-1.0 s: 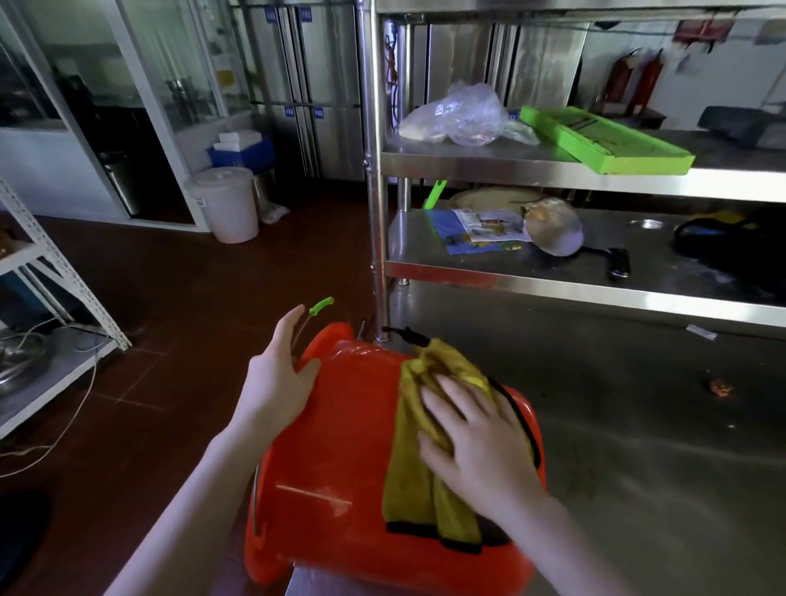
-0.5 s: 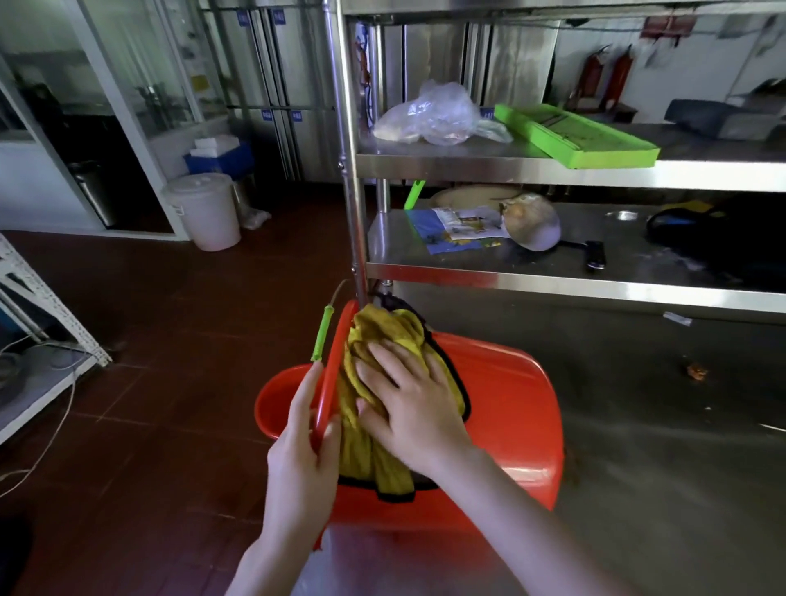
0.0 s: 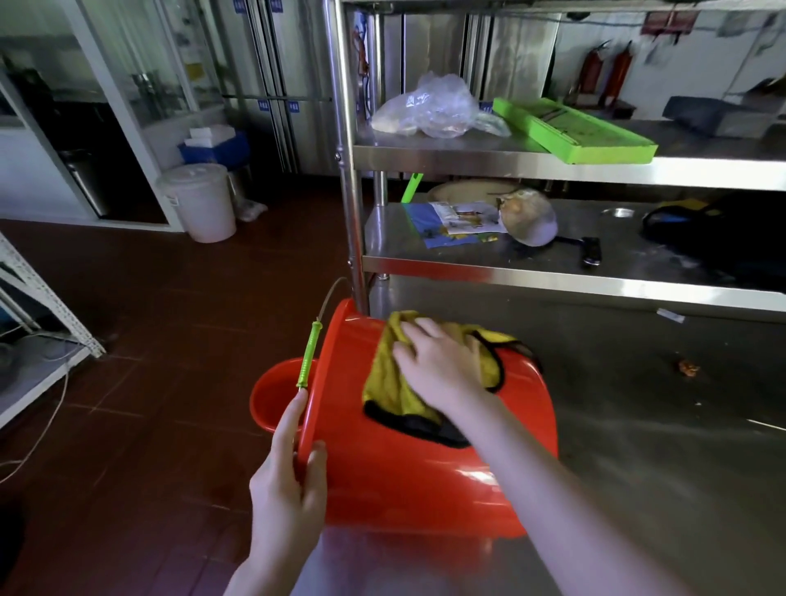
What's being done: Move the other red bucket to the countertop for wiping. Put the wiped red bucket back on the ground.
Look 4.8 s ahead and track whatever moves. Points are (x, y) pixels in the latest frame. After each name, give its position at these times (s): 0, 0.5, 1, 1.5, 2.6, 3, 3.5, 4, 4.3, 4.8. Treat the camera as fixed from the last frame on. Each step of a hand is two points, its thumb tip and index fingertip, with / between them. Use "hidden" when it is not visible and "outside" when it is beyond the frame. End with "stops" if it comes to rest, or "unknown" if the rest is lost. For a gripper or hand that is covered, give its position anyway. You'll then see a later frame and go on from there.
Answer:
red plastic bucket: (420, 433) (414, 408) (360, 357) (373, 404) outside (20, 479) (145, 432) (189, 478) (198, 492) (226, 495)
yellow cloth with black trim: (424, 379) (506, 429) (528, 539) (528, 539) hidden hidden hidden hidden hidden hidden
left hand: (321, 446)/(305, 392) (349, 378)/(324, 295) (334, 372)/(387, 314) (362, 482)/(389, 422) outside outside (67, 516)/(54, 509) (122, 535)/(115, 527) (142, 544)/(134, 534) (176, 546)/(170, 539)
right hand: (396, 343)/(397, 326) (495, 455)/(482, 420) (489, 384)/(483, 360) (454, 361)/(478, 320) (155, 440)/(166, 392) (157, 431)/(172, 383) (223, 420)/(233, 391) (252, 482)/(260, 463) (255, 495)/(263, 477) (282, 494)/(288, 475)

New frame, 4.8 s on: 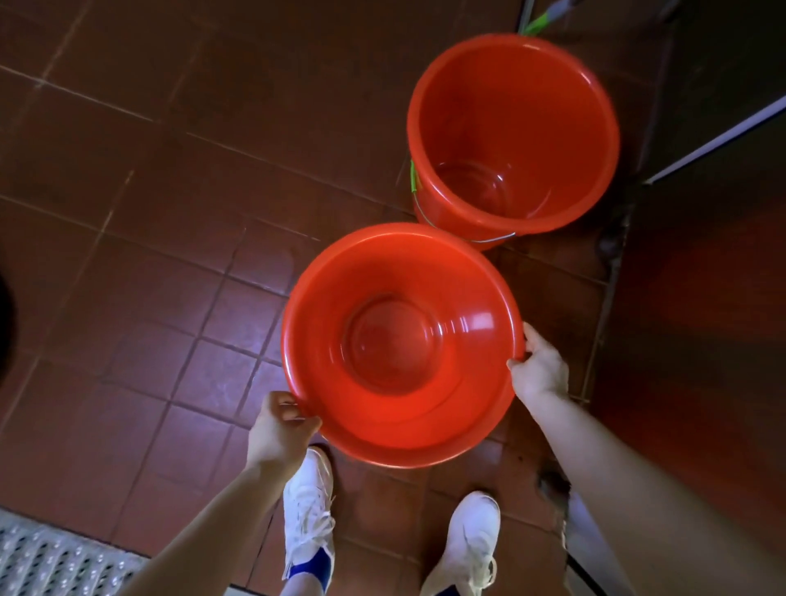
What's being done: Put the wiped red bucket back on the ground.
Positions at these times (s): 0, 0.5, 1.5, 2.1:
red plastic bucket: (402, 344) (410, 345) (556, 395) (559, 360)
left hand: (318, 424)/(303, 409) (328, 427)/(305, 368) (465, 457)/(444, 400) (450, 201)/(438, 164)
right hand: (515, 361)/(519, 322) (468, 413)/(478, 403) (622, 456)/(617, 438) (548, 220)/(548, 190)

